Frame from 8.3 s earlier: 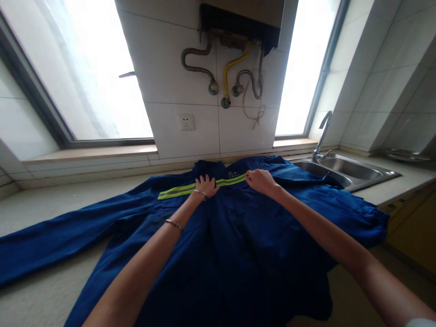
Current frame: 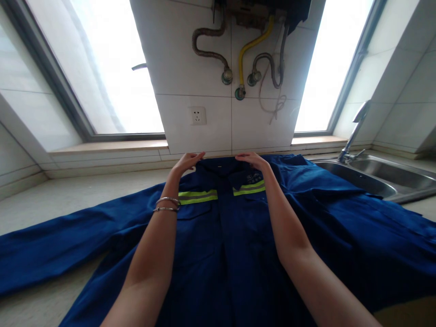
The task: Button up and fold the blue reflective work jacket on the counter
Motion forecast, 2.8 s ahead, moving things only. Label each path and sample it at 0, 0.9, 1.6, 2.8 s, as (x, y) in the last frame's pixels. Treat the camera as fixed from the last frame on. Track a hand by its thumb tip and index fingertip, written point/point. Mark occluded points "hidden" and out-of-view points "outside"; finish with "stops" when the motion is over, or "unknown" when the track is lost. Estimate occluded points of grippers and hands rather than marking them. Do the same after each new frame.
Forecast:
left hand: (206, 159)/(204, 162) (199, 163)/(199, 162) (215, 178)/(208, 172) (202, 177)/(204, 173)

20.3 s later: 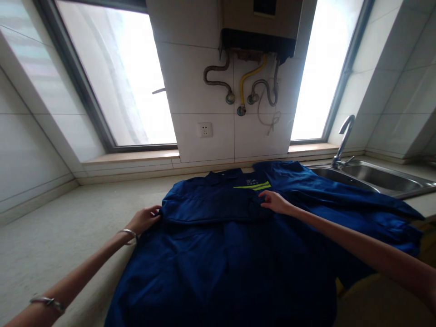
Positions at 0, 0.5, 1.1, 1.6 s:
left hand: (161, 214)/(163, 210) (159, 216)/(163, 211) (153, 217)/(154, 216) (156, 220)/(155, 220)
right hand: (264, 204)/(261, 196) (279, 214)/(272, 206) (259, 223)/(253, 223) (265, 219)/(264, 221)

